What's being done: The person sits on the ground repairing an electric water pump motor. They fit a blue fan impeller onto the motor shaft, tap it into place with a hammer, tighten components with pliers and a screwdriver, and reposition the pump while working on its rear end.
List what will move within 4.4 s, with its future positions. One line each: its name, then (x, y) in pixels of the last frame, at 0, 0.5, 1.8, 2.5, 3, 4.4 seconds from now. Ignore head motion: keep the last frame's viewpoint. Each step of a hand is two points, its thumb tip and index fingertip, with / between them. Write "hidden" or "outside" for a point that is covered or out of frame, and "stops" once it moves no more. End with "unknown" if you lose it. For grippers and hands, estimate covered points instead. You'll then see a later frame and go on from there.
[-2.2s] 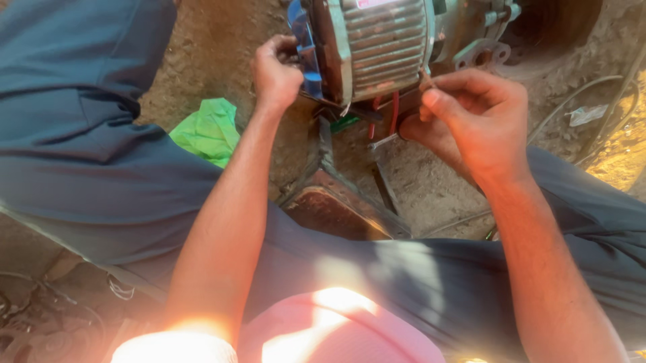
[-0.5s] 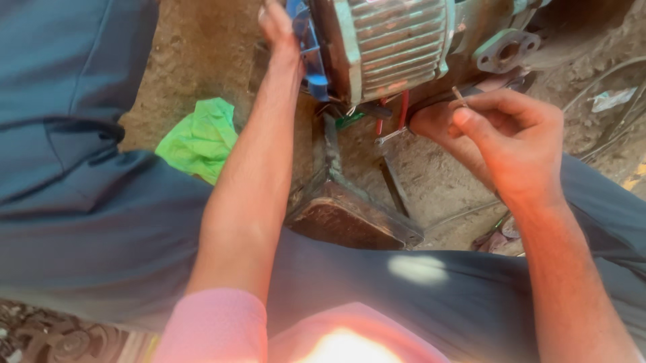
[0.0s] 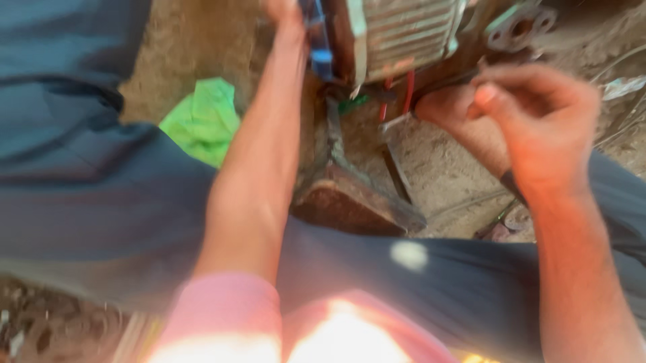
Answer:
blue fan impeller: (311, 25) (311, 26) (317, 7) outside (308, 5) (318, 12)
small thin metal strip: (481, 68) (444, 80) hidden hidden hidden hidden
right hand: (483, 96)/(483, 85) (459, 98)/(453, 82) (332, 29)/(334, 29) (324, 28)/(332, 28) (329, 37)/(328, 34) (346, 18)/outside

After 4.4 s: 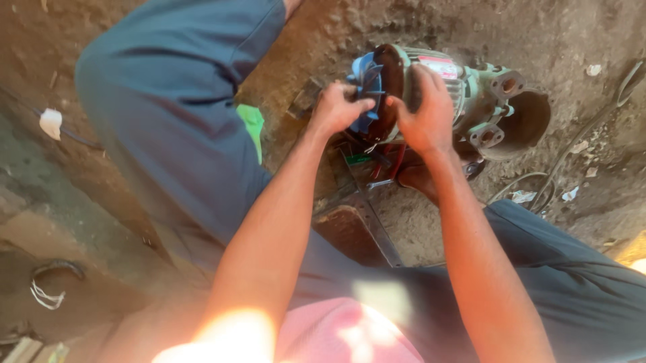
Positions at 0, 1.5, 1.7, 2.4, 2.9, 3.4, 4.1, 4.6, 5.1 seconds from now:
red-handled pliers: (389, 161) (375, 163) (387, 156) (410, 152) (354, 88) (286, 98) (263, 88) (264, 87) (299, 86)
blue fan impeller: (364, 91) (347, 95) (346, 93) (366, 94) stops
left hand: (371, 100)/(360, 90) (342, 107)/(345, 105) (344, 100)/(345, 98) (433, 147)/(381, 117) (345, 91)/(334, 76) (297, 109)/(285, 85) (273, 91)/(260, 69) (267, 87)/(259, 71) (286, 89)/(284, 72)
right hand: (389, 100)/(415, 66) (379, 154)/(384, 156) (391, 160)/(402, 156) (407, 150)/(400, 149) (517, 162)/(522, 148) (571, 132)/(577, 118) (594, 148)/(593, 136) (606, 149)/(595, 136) (604, 160)/(592, 145)

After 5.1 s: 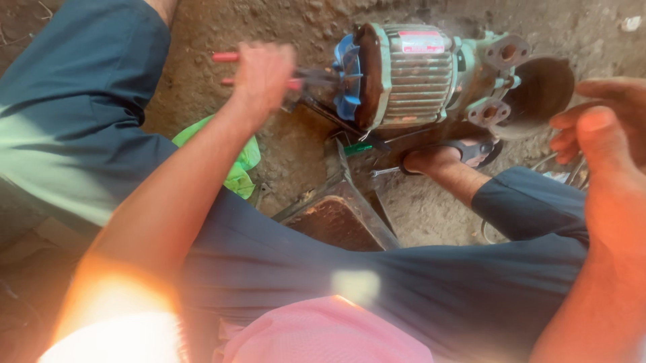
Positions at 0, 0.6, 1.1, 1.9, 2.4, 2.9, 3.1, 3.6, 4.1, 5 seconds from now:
red-handled pliers: (283, 75) (261, 63) (298, 74) (379, 71) (395, 103) (381, 117) (376, 112) (376, 102) (378, 105) (363, 109)
blue fan impeller: (347, 78) (347, 78) (347, 78) (347, 78) (347, 78) (362, 68) (362, 68) (363, 67) (366, 68) (368, 70)
left hand: (273, 79)/(268, 62) (253, 57)/(245, 49) (311, 64)/(303, 48) (383, 101)/(387, 102) (414, 99)/(430, 114) (366, 96)/(366, 96) (368, 108)/(364, 97) (370, 110)/(366, 98) (369, 105)/(366, 98) (368, 103)/(367, 101)
right hand: (595, 118)/(592, 103) (609, 135)/(603, 119) (629, 151)/(618, 127) (343, 133)/(371, 70) (389, 156)/(401, 102) (392, 145)/(389, 111) (386, 140)/(380, 109) (385, 125)/(392, 108) (387, 127)/(393, 105) (365, 131)/(368, 110)

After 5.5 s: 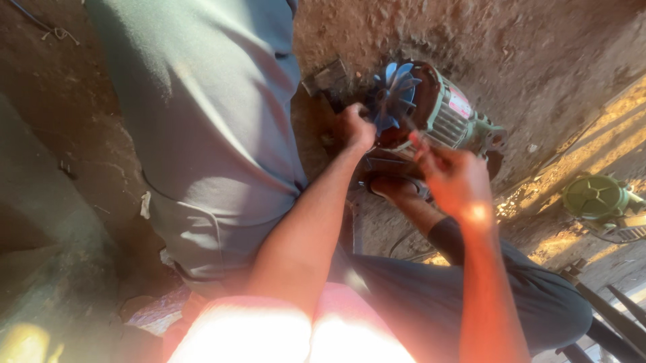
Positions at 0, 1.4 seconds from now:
red-handled pliers: (413, 135) (427, 153)
right hand: (415, 159)/(422, 148) (428, 169)/(435, 152)

